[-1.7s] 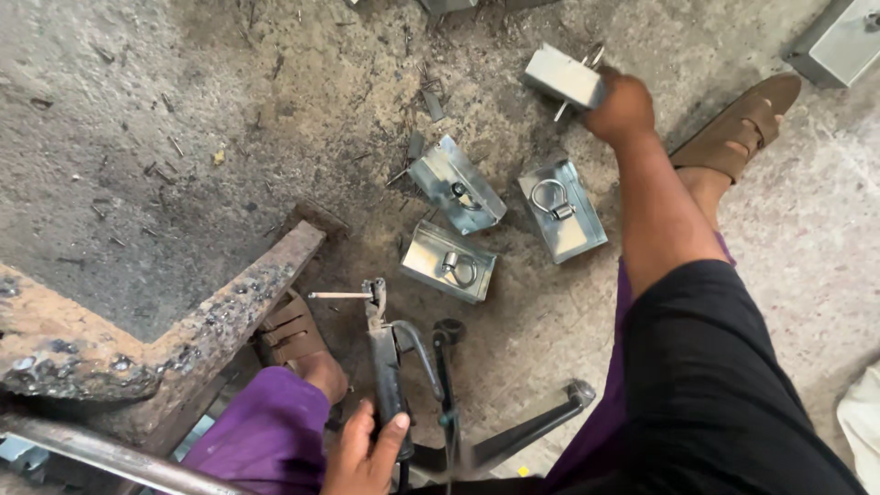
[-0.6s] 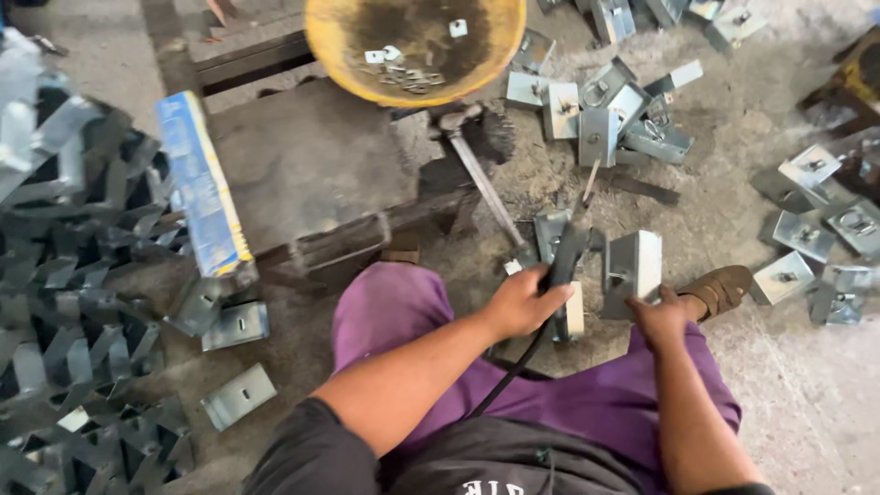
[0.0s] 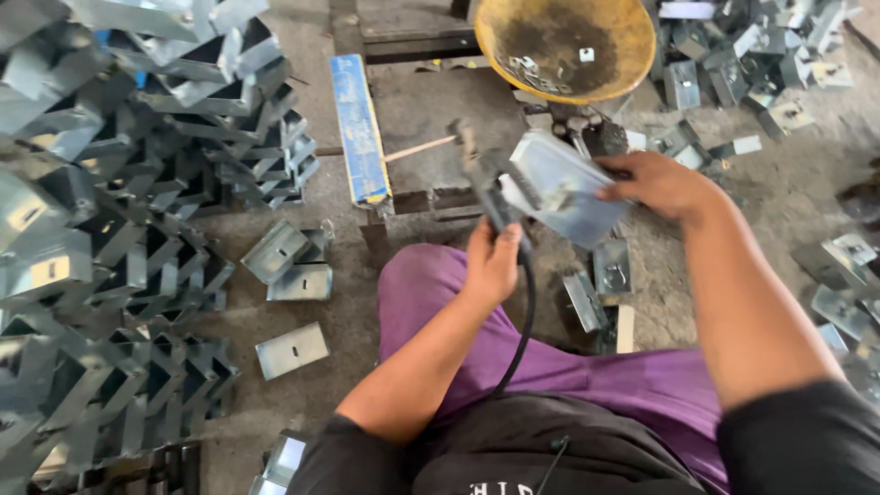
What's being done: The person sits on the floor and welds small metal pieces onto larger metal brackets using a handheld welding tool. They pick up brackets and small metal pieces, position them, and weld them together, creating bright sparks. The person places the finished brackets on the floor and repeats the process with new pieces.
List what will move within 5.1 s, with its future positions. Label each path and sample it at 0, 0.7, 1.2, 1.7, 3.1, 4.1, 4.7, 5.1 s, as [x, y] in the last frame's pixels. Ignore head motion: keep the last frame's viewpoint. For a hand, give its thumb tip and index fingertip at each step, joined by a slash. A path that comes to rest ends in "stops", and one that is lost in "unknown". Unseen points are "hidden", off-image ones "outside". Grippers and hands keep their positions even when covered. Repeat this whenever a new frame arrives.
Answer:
black welding electrode holder: [487, 190] [403, 248] [577, 245] [676, 171] [676, 175] [667, 181] [645, 198] [586, 198]
galvanized metal box bracket with ring: [567, 190] [485, 171] [490, 170] [482, 167] [470, 186] stops
small square metal tab with hole: hidden hidden hidden hidden hidden hidden [437, 250] [448, 226]
left hand: [516, 226]/[517, 220] [436, 269]/[432, 265] [563, 268]/[568, 272] [456, 216]/[440, 128] [536, 75]/[537, 75] [521, 136]/[518, 146] [451, 241]/[453, 238] [445, 236]/[436, 225]
right hand: [604, 199]/[596, 166] [529, 166]/[532, 142] [608, 246]/[560, 238] [697, 147]/[677, 149] [681, 162]/[670, 157] [674, 158]/[665, 158] [646, 170]/[643, 169] [557, 225]/[583, 179]

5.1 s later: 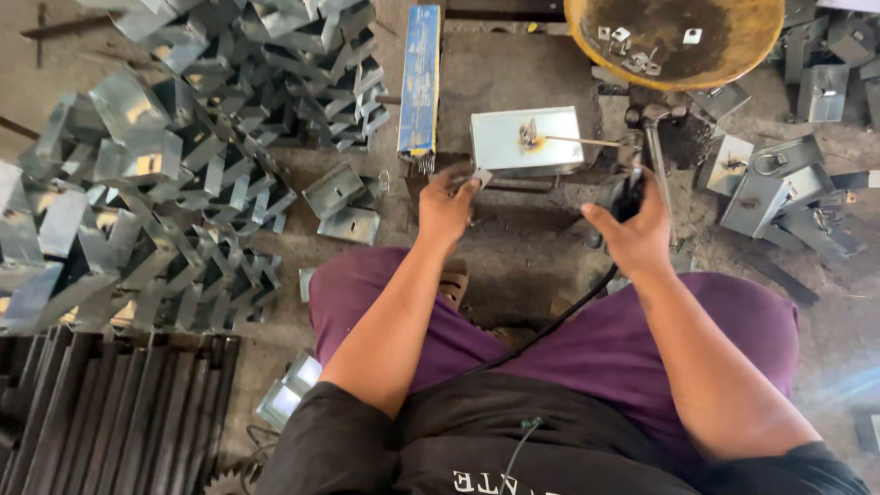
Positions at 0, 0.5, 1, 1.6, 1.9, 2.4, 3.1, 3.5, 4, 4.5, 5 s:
black welding electrode holder: [628, 190] [564, 203] [556, 203] [554, 205] [553, 207] [553, 209] [552, 210] [556, 210] [554, 210] [554, 207] [589, 190]
left hand: [475, 185]/[470, 174] [473, 178]/[475, 183] [474, 174]/[471, 193] stops
right hand: [589, 208]/[633, 170] [532, 233]/[570, 177] [524, 237]/[560, 174] [523, 240]/[557, 177] [523, 240]/[556, 179] [524, 242]/[555, 180] [524, 244]/[556, 183] [525, 242]/[558, 182] [526, 241]/[559, 182] [526, 241]/[554, 185] [543, 217]/[583, 170]

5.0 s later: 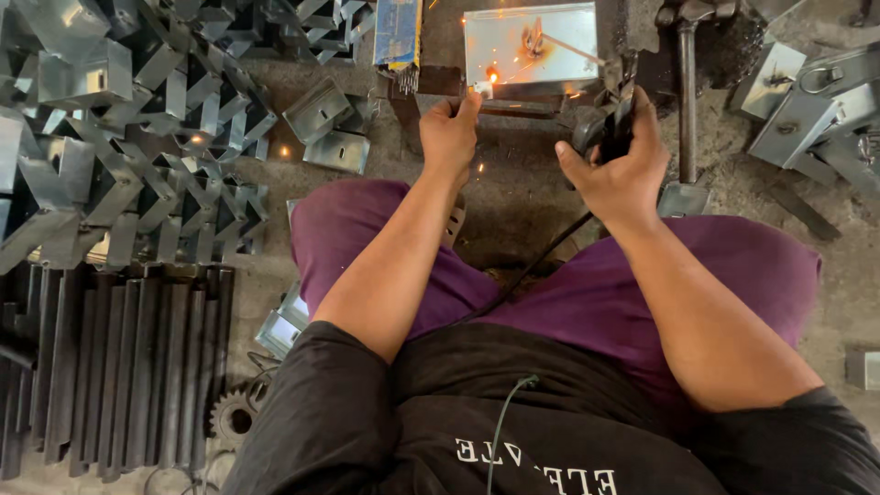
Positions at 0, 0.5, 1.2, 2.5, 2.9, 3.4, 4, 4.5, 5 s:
black welding electrode holder: [615, 117] [578, 129] [571, 137] [585, 122] [572, 121] [503, 167] [516, 154] [518, 151] [589, 108]
left hand: [476, 94]/[474, 113] [474, 93]/[476, 112] [480, 89]/[484, 106] [482, 82]/[483, 101] [485, 98]/[483, 125] [555, 174]/[566, 175] [570, 164]/[573, 160] [536, 138]/[549, 136] [575, 172]/[573, 173]
right hand: [557, 149]/[610, 91] [536, 162]/[582, 96] [533, 170]/[576, 101] [542, 151]/[595, 88] [552, 147]/[590, 94] [501, 191]/[505, 151] [511, 179]/[516, 136] [510, 179]/[517, 131] [597, 126]/[619, 89]

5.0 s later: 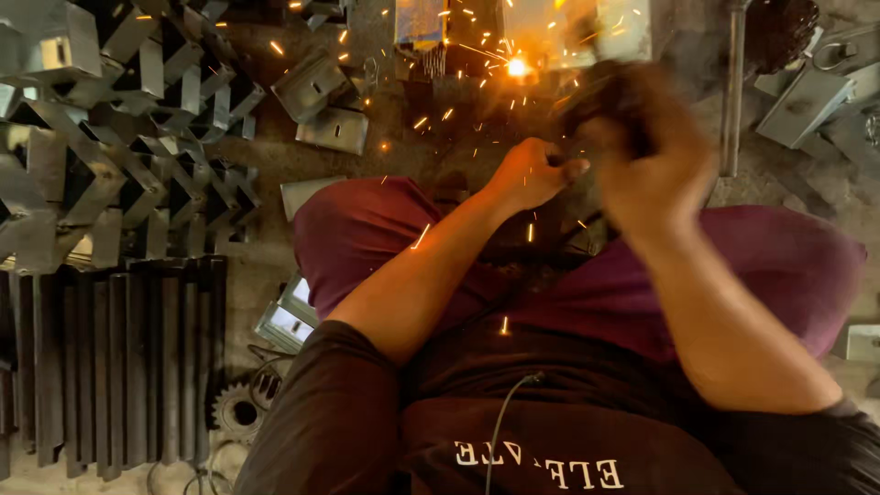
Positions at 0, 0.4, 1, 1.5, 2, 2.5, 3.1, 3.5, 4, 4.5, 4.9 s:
black welding electrode holder: [605, 99] [813, 70] [833, 71] [819, 64] [787, 67] [760, 54] [707, 52] [701, 45] [693, 35] [710, 67] [623, 114]
galvanized metal box bracket with ring: [575, 30] [582, 19] outside outside outside [633, 4] [607, 23] stops
small square metal tab with hole: hidden [494, 81] outside outside outside outside outside outside outside outside hidden
small square metal tab with hole: hidden hidden hidden hidden hidden hidden hidden [538, 147] [539, 121] [505, 88] [514, 80]
left hand: [579, 165]/[576, 165] [645, 89]/[658, 22] [598, 82]/[622, 15] outside [524, 59]/outside [509, 86]/outside [526, 175]/[528, 159] [535, 146]/[525, 141] [535, 121]/[531, 107] [499, 101]/[503, 106] [506, 90]/[499, 111]
right hand: [612, 118]/[638, 80] outside/[842, 35] outside/[853, 38] outside/[837, 39] [852, 17]/[794, 42] [787, 21]/[766, 32] [660, 67]/[732, 21] [648, 63]/[718, 7] [647, 61]/[716, 5] [653, 78]/[711, 31] [579, 145]/[628, 84]

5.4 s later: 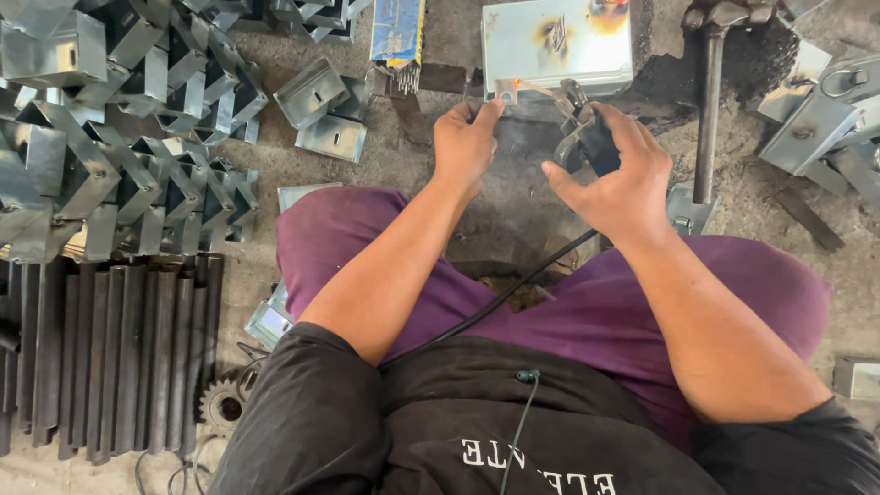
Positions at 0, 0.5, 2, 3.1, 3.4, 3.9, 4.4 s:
black welding electrode holder: [588, 138] [600, 141] [586, 122] [536, 156] [534, 155] [537, 152] hidden
left hand: [498, 98]/[489, 119] [499, 101]/[500, 101] [505, 105]/[499, 124] [554, 205]/[562, 194] [569, 189]/[577, 175] [567, 202]/[574, 185] [549, 217]/[551, 196]
right hand: [550, 167]/[593, 106] [559, 161]/[603, 101] [571, 145]/[618, 89] [523, 178]/[535, 131] [527, 174]/[540, 127] [521, 171]/[535, 117] [534, 156]/[555, 100]

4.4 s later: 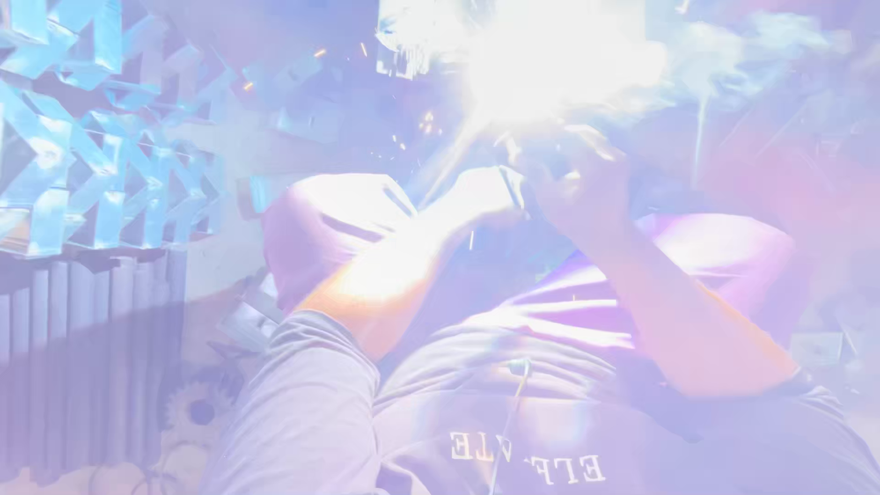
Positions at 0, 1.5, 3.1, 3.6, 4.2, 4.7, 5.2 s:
galvanized metal box bracket with ring: hidden [657, 350] [633, 349] [756, 371] [651, 94] [539, 68] [544, 59]
left hand: [525, 219]/[526, 198] [786, 76]/[769, 82] [530, 154]/[517, 139] [548, 164]/[531, 142] [513, 119]/[505, 88] [501, 111]/[482, 49] [495, 86]/[483, 48]
right hand: [521, 158]/[543, 105] [674, 361]/[666, 372] [603, 358]/[607, 356] [761, 380]/[771, 384] [769, 81]/[788, 46] [587, 83]/[619, 46] [599, 80]/[627, 42]

